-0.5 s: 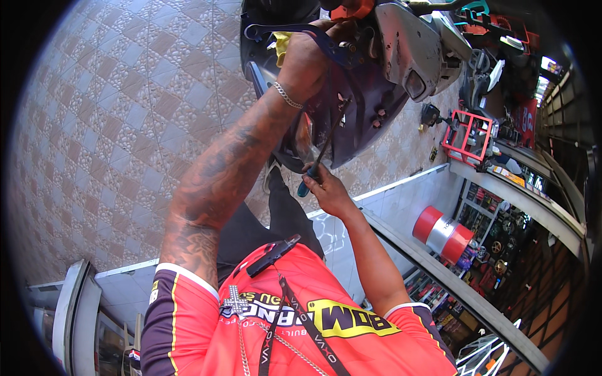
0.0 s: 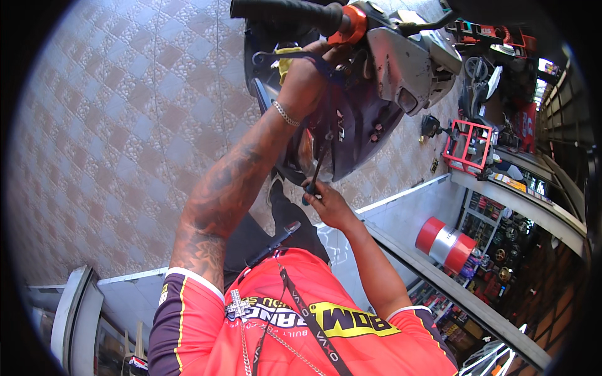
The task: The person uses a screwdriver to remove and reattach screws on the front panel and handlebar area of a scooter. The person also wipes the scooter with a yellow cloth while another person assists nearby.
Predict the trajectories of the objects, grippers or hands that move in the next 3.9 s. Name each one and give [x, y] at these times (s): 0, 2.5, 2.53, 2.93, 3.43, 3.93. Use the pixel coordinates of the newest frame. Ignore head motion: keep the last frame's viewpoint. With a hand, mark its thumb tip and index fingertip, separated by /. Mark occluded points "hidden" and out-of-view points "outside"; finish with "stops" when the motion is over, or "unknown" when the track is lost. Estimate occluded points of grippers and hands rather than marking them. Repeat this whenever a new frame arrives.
screwdriver with teal and black handle: [315, 176] [195, 121] [196, 118] [199, 119] [204, 119] [205, 119]
left hand: [341, 49]/[349, 43] [204, 82]/[203, 90] [204, 82]/[204, 90] [211, 85]/[208, 93] [220, 88]/[217, 95] [225, 90]/[223, 96]
right hand: [306, 196]/[306, 185] [344, 62]/[370, 64] [334, 60]/[368, 58] [346, 45]/[355, 53] [329, 58]/[338, 72] [336, 55]/[343, 48]

